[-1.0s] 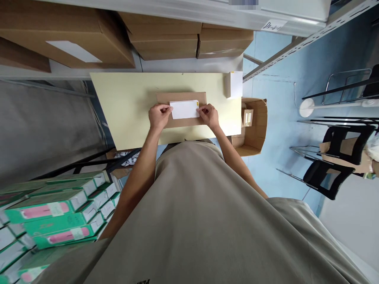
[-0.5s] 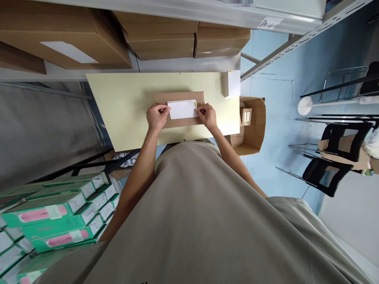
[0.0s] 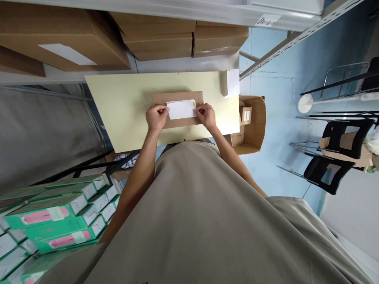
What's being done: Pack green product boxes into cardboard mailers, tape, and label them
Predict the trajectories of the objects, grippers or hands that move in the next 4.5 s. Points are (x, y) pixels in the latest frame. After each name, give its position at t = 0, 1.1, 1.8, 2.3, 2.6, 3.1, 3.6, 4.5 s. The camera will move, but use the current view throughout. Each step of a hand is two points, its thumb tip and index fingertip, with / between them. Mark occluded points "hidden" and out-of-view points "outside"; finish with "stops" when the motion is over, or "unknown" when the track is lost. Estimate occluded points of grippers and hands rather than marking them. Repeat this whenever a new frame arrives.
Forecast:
left hand: (168, 108)/(168, 109) (168, 108)/(169, 109) (168, 108)/(169, 109) (168, 108)/(169, 108) (166, 106)/(169, 109) (162, 105)/(163, 102) (160, 107)/(162, 107) (178, 124)/(169, 108)
right hand: (194, 109)/(196, 113) (184, 123)/(186, 107) (175, 125)/(176, 107) (173, 126)/(170, 109) (172, 124)/(170, 109) (171, 122)/(168, 107) (172, 129)/(167, 114) (190, 123)/(189, 108)

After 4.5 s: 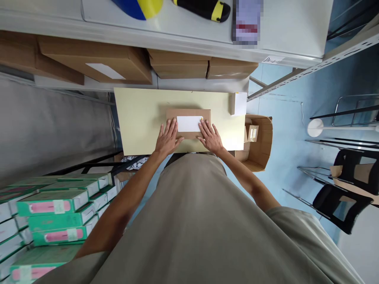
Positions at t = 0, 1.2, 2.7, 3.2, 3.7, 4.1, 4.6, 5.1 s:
white shipping label: (189, 124) (198, 120) hidden hidden hidden hidden hidden hidden
taped brown cardboard parcel: (188, 124) (196, 132) (245, 155) (251, 144) (255, 135) stops
left hand: (185, 136)/(179, 121) (174, 133)/(175, 130) (263, 145)/(263, 140) (268, 137)/(270, 132) (272, 148)/(269, 148) (264, 144)/(253, 145) (209, 163)/(208, 159) (91, 224)/(107, 209)
right hand: (197, 137)/(197, 123) (214, 140)/(211, 138) (273, 164)/(264, 166) unknown

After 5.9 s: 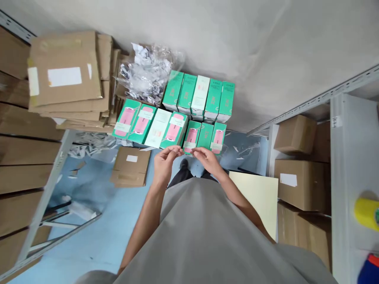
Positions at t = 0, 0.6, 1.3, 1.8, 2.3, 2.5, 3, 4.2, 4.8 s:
green product box with pink bottle picture: (175, 129) (178, 131) (189, 138) (244, 208) (277, 254) (283, 249) (286, 249) (290, 250) (295, 253)
left hand: (178, 148)/(180, 150) (143, 137)/(147, 137) (157, 134)/(162, 131) (217, 207)/(241, 183) (275, 270)/(278, 253) (296, 254)/(287, 236) (308, 247)/(301, 232) (313, 256)/(311, 236) (277, 259)/(272, 236)
right hand: (192, 151)/(190, 151) (166, 138)/(179, 128) (187, 143)/(201, 136) (244, 219)/(247, 207) (282, 260)/(267, 232) (283, 270)/(279, 250) (270, 260)/(278, 248) (268, 248)/(281, 249) (285, 267)/(285, 248)

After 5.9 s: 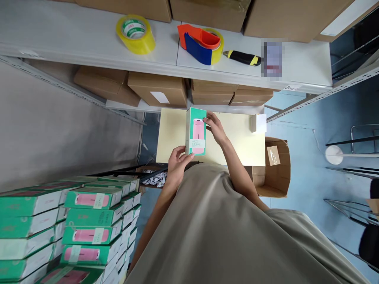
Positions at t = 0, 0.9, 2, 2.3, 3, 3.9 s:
green product box with pink bottle picture: (196, 132) (203, 136) (195, 134) (196, 133) (199, 131) (194, 132)
left hand: (194, 154)/(185, 148) (201, 158)/(198, 149) (196, 155)/(188, 147) (196, 155)/(185, 145) (187, 149)/(184, 147) (180, 147)/(187, 147)
right hand: (204, 117)/(202, 112) (208, 116)/(203, 113) (200, 118)/(201, 112) (199, 118)/(203, 113) (212, 112)/(207, 113) (204, 115)/(205, 114)

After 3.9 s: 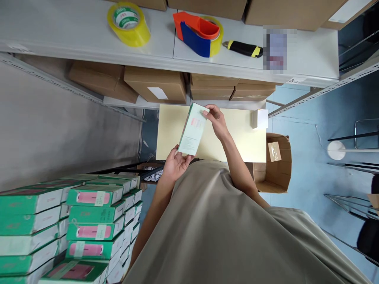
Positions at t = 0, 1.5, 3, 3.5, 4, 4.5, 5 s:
green product box with pink bottle picture: (193, 129) (193, 133) (173, 129) (169, 124) stops
left hand: (179, 144)/(186, 144) (184, 137)/(186, 134) (168, 133)/(168, 133) unknown
right hand: (203, 111)/(204, 111) (193, 147)/(194, 136) (173, 120)/(174, 116) (168, 116)/(167, 111) (143, 157)/(146, 156) outside outside

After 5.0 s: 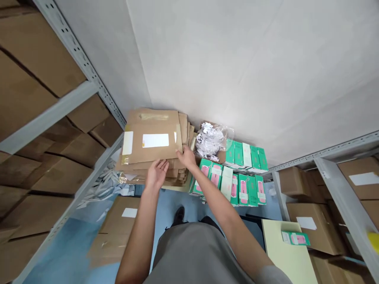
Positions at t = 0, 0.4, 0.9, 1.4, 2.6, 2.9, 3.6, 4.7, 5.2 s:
foldable cardboard mailer with old labels: (152, 138) (155, 137) (231, 157) (279, 234) (295, 283) (301, 282) (298, 279) (293, 273) (287, 268)
left hand: (162, 158)/(160, 160) (158, 158)/(158, 158) (222, 163)/(219, 160) (298, 227)/(288, 216) (335, 277)/(326, 269) (335, 273)/(330, 271) outside/(330, 277) (328, 269)/(314, 259) (316, 260)/(308, 258)
right hand: (177, 152)/(180, 150) (171, 148)/(177, 151) (251, 198)/(253, 197) outside outside outside outside outside outside

